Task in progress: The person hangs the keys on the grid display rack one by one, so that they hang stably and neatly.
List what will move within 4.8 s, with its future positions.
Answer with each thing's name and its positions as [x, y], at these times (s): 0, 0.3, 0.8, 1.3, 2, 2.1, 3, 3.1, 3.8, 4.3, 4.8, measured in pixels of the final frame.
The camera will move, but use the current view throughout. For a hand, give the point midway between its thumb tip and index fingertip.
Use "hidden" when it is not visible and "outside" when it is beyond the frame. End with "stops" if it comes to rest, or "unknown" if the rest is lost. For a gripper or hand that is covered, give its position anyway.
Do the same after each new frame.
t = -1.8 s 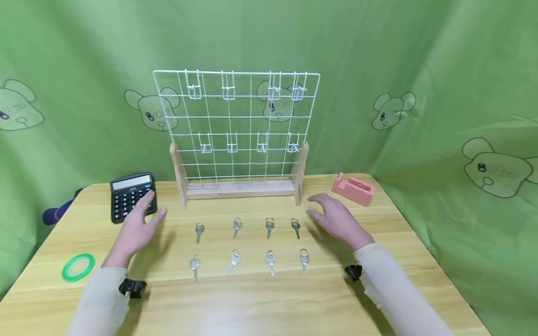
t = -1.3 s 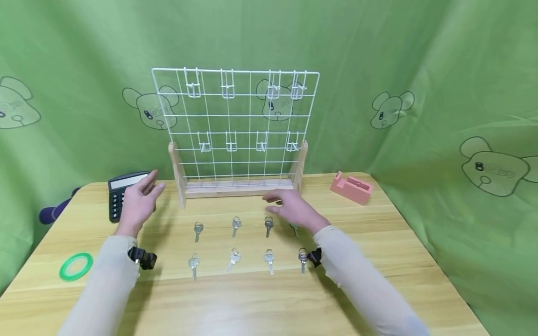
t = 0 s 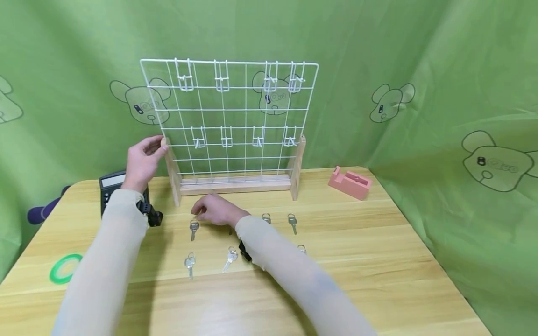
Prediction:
silver key with ring: [194, 228] [194, 228] [194, 231] [196, 225] [201, 213] [201, 212] [202, 192] [203, 190] [202, 172] [201, 163] [198, 148]
right hand: [210, 216] [207, 219] [211, 221] [213, 215] [213, 204] [212, 203] [214, 183] [214, 182] [213, 162] [214, 153] [212, 137]

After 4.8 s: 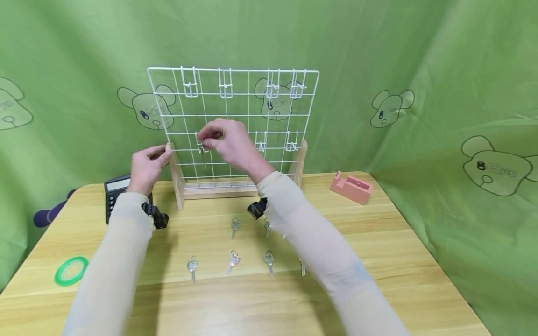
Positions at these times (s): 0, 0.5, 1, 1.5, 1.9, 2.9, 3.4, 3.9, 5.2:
silver key with ring: [202, 152] [198, 136] [196, 120] [192, 103] [191, 95] stops
right hand: [216, 142] [212, 124] [208, 112] [203, 94] [205, 86] [209, 100] [220, 139] [236, 169] [249, 212]

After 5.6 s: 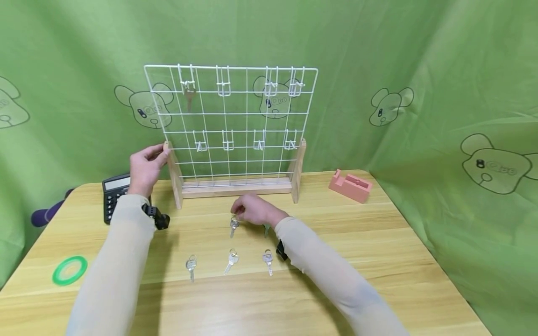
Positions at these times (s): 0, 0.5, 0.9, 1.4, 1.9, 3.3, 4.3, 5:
silver key with ring: [234, 225] [233, 226] [234, 228] [237, 229] [238, 229] [228, 211] [225, 189] [228, 174]
right hand: [248, 216] [248, 217] [250, 217] [253, 217] [254, 218] [243, 203] [238, 180] [241, 164]

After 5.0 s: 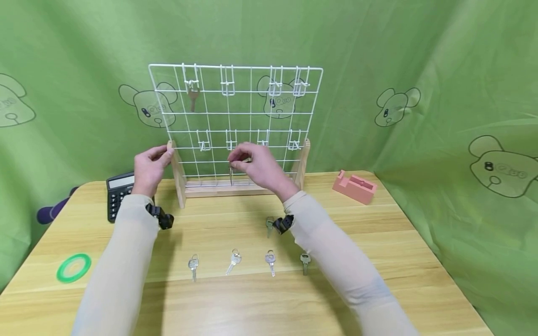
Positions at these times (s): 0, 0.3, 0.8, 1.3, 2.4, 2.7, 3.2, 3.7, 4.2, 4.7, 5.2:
silver key with ring: [231, 174] [233, 166] [231, 152] [232, 142] [231, 101] stops
right hand: [244, 164] [246, 156] [245, 143] [246, 133] [246, 95] [245, 87] [244, 87] [253, 115] [271, 162] [282, 189] [285, 206]

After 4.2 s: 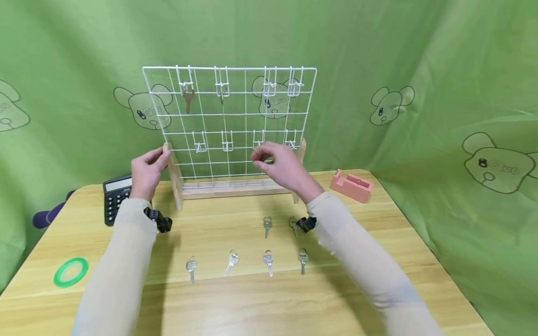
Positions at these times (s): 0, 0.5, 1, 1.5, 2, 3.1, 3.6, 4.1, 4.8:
silver key with ring: [267, 225] [267, 225] [267, 225] [267, 225] [268, 225] [270, 226] [268, 223] [267, 215] [270, 207]
right hand: [267, 162] [278, 188] [282, 206] [281, 214] [281, 217] [281, 215] [281, 212] [281, 207] [282, 196]

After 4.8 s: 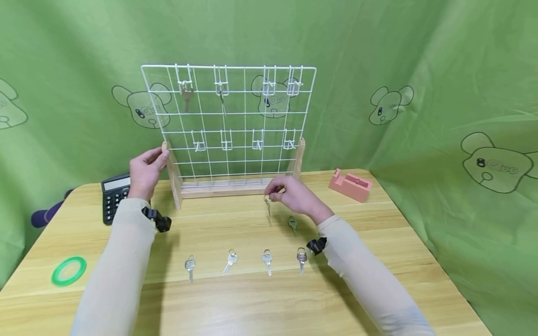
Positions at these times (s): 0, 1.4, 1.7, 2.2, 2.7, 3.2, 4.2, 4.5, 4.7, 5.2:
silver key with ring: [269, 206] [267, 175] [267, 167] [271, 154] [272, 139] [275, 122] [274, 99] stops
right hand: [281, 195] [282, 162] [282, 156] [286, 143] [287, 126] [292, 110] [292, 86] [290, 88] [290, 93] [292, 118]

